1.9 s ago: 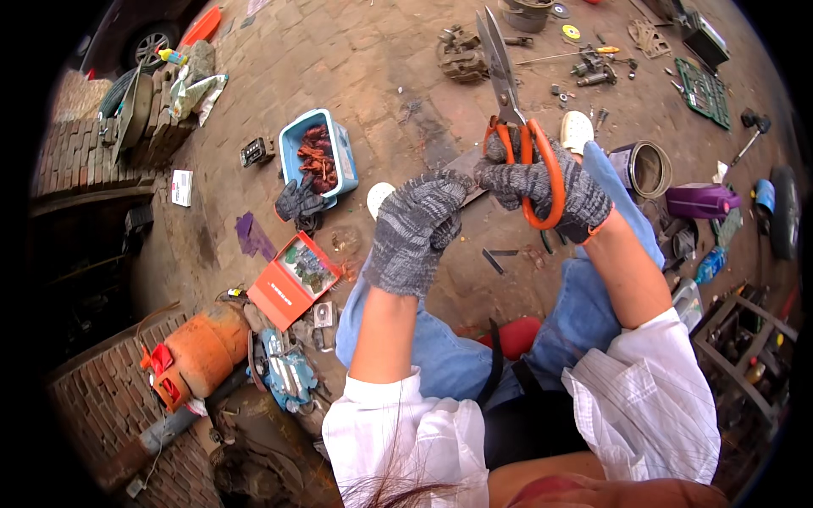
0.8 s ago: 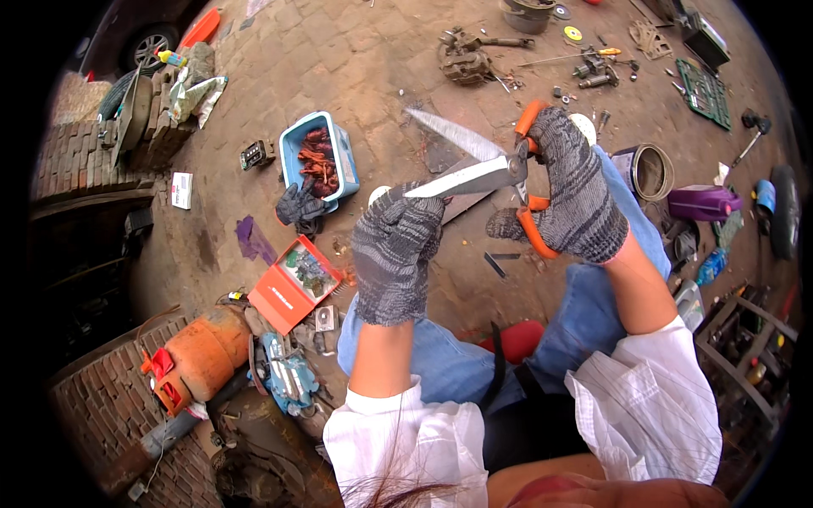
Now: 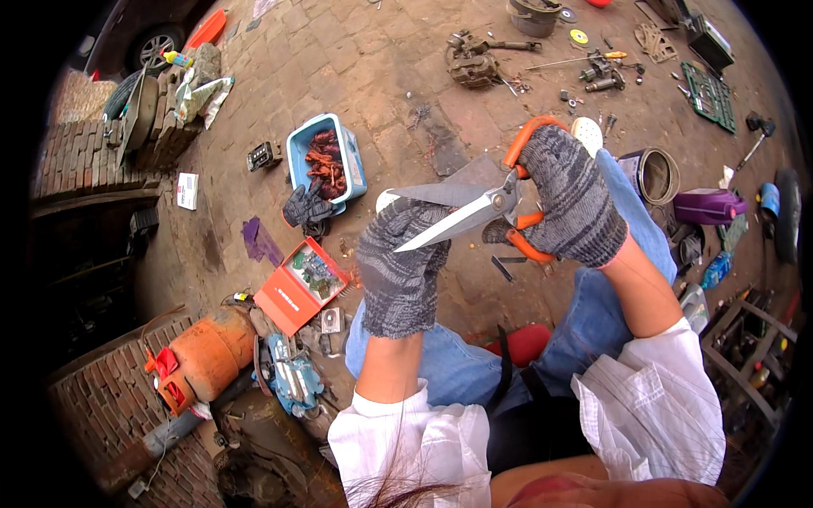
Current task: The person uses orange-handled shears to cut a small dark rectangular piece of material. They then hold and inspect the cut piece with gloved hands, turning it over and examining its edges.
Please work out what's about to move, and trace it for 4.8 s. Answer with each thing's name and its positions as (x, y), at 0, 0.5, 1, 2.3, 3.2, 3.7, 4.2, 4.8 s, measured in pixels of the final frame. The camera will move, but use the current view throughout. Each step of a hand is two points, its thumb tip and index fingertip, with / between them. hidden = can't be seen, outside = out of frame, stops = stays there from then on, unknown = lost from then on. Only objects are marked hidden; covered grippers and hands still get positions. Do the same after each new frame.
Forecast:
orange-handled shears: (502, 202) (499, 198) (498, 197) (608, 88) (614, 92) (630, 86) (596, 94) (571, 107)
left hand: (436, 222)/(436, 209) (444, 238)/(436, 213) (439, 222)/(430, 211) (411, 198)/(407, 175) (505, 219)/(511, 217) (509, 222)/(515, 223) (462, 200)/(464, 186) (508, 221)/(508, 217)
right hand: (512, 220)/(516, 165) (513, 220)/(513, 162) (510, 219)/(514, 165) (575, 94)/(565, 96) (553, 117)/(568, 110) (584, 103)/(590, 90) (534, 133)/(543, 120) (524, 141)/(521, 136)

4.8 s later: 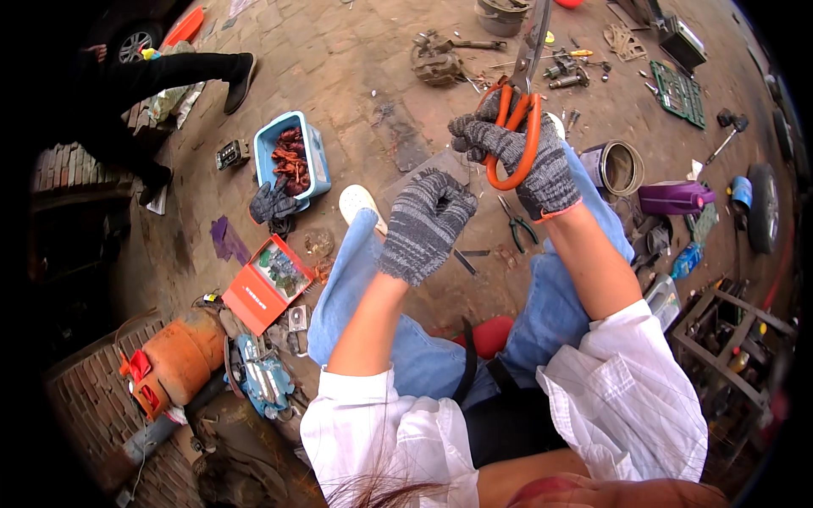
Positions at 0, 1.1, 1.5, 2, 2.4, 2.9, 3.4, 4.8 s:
orange-handled shears: (521, 91) (596, 84) (592, 90) (567, 109) (463, 197) (463, 212) (463, 210) (544, 142)
left hand: (462, 205)/(462, 202) (427, 198)/(420, 198) (423, 201)/(422, 196) (428, 202)/(428, 198) (429, 202)/(431, 198) (429, 208)/(428, 205) (384, 204)/(379, 202) (402, 143)/(401, 146)
right hand: (473, 124)/(472, 122) (553, 102)/(558, 103) (555, 90)/(557, 94) (522, 120)/(525, 124) (472, 208)/(477, 202) (466, 208)/(470, 213) (467, 223)/(474, 206) (548, 168)/(551, 141)

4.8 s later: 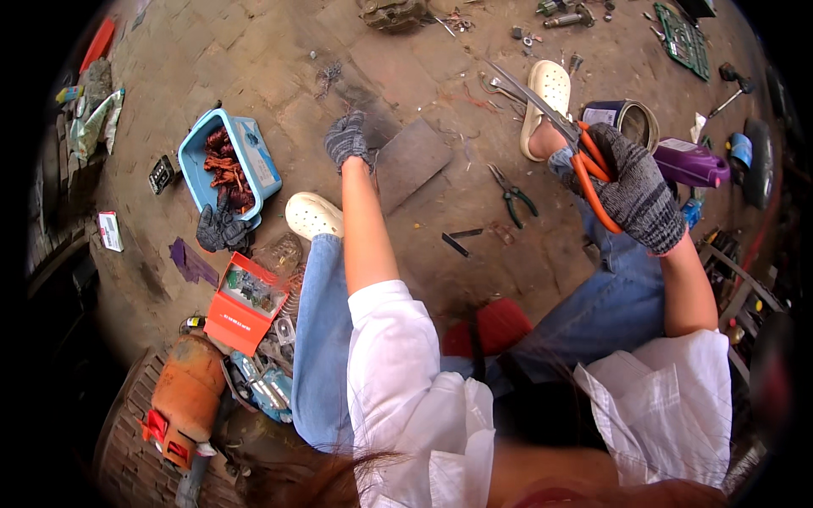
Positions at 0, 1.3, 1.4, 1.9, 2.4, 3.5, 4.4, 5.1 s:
orange-handled shears: (572, 137) (562, 104) (571, 117) (631, 99) (671, 109) (608, 91) (658, 153) (634, 147)
thin red wire: hidden (492, 127) hidden hidden hidden hidden hidden (496, 251)
left hand: (356, 115)/(356, 117) (498, 130)/(514, 136) (514, 141)/(527, 146) (569, 210)/(564, 201) (433, 201)/(426, 197) (388, 181)/(391, 176) (466, 317)/(467, 294) (510, 342)/(481, 317)
right hand: (578, 180)/(581, 135) (557, 145)/(577, 91) (569, 153)/(589, 95) (607, 133)/(617, 106) (628, 135)/(627, 123) (563, 160)/(570, 119) (559, 247)/(562, 186) (524, 242)/(531, 199)

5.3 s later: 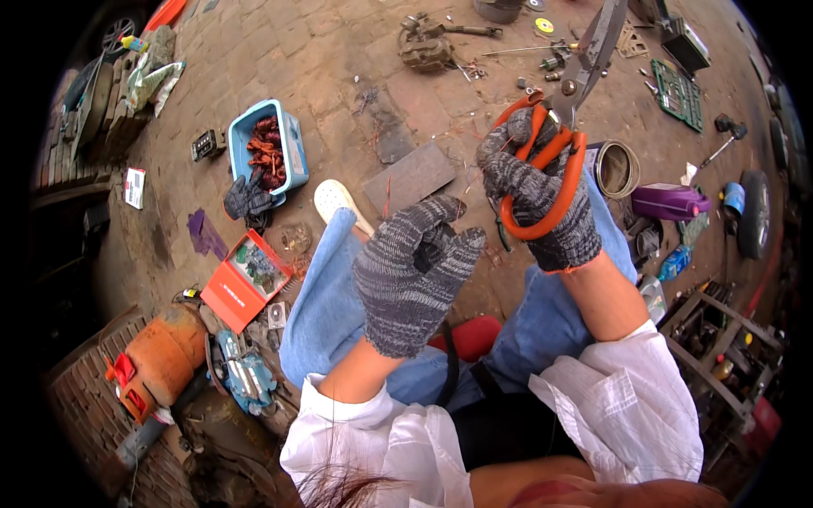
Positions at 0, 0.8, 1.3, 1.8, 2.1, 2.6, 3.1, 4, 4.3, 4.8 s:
orange-handled shears: (563, 112) (586, 115) (598, 121) (560, 140) (523, 172) (456, 222) (449, 226) (443, 223) stops
thin red wire: (469, 190) (462, 196) (456, 200) (450, 214) (405, 216) (392, 234) (386, 239) (378, 235) (374, 232) (365, 229)
left hand: (474, 242)/(453, 212) (442, 236)/(429, 226) (458, 227)/(427, 197) (429, 226)/(409, 217) (386, 226)/(378, 212) (377, 230)/(358, 220) (371, 238)/(347, 224) (366, 232)/(342, 223) (361, 227)/(338, 216) (363, 221)/(349, 210)
right hand: (500, 193)/(486, 144) (497, 185)/(520, 141) (499, 180)/(526, 139) (475, 217)/(485, 179) (496, 238)/(501, 149) (479, 256)/(474, 182) (465, 260)/(463, 190) (458, 257)/(467, 193) stops

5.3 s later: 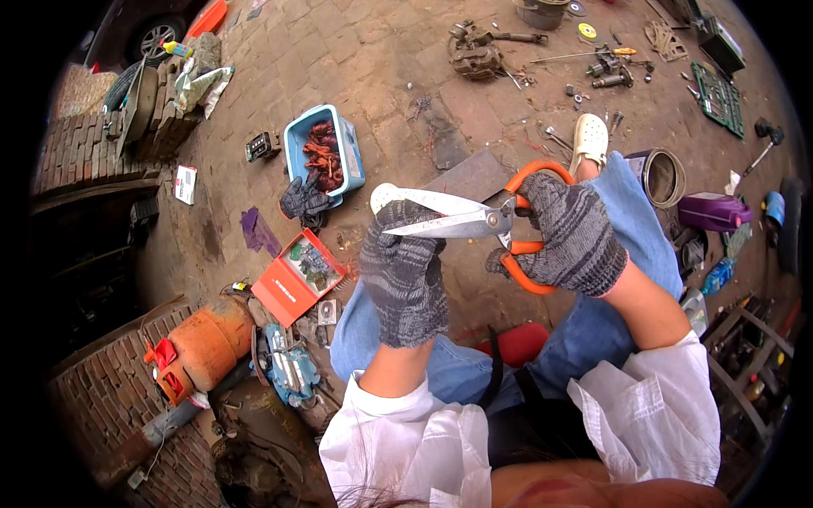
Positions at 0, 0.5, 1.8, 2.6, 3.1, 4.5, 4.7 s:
orange-handled shears: (497, 221) (496, 217) (493, 218) (549, 147) (507, 192) (509, 306) (509, 306)
small dark metal blade: (498, 266) (498, 266) (498, 266) (498, 266) (498, 266) (479, 178) (468, 148)
thin red wire: (429, 227) hidden hidden (489, 211) hidden hidden hidden
left hand: (441, 225)/(422, 204) (427, 221)/(412, 200) (423, 224)/(414, 200) (465, 226)/(460, 216) (374, 199)/(371, 185) (409, 191)/(398, 177) (420, 182)/(410, 168)
right hand: (512, 254)/(521, 195) (510, 254)/(522, 194) (504, 258)/(508, 202) (518, 227)/(515, 186) (520, 227)/(515, 205) (474, 188)/(475, 184) (466, 148)/(466, 149)

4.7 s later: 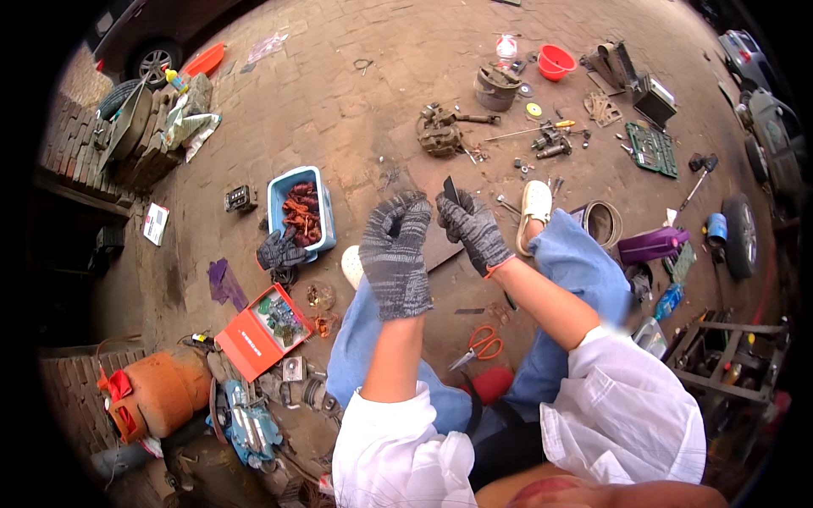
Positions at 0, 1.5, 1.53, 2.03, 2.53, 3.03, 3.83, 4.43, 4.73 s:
small dark metal blade: (451, 192) (506, 136) (501, 134) (461, 178) (453, 175) (471, 172) (472, 150) (493, 135) (499, 154)
left hand: (423, 208)/(415, 198) (482, 201)/(480, 192) (479, 202)/(477, 194) (443, 201)/(441, 188) (446, 199)/(441, 187) (446, 208)/(445, 194) (448, 217)/(448, 192) (463, 217)/(458, 188) (468, 227)/(472, 199)
right hand: (446, 196)/(445, 198) (493, 156)/(487, 151) (491, 155)/(485, 150) (475, 188)/(474, 173) (468, 187)/(468, 176) (478, 193)/(473, 171) (486, 179)/(479, 160) (495, 159)/(493, 147) (480, 178)/(473, 175)

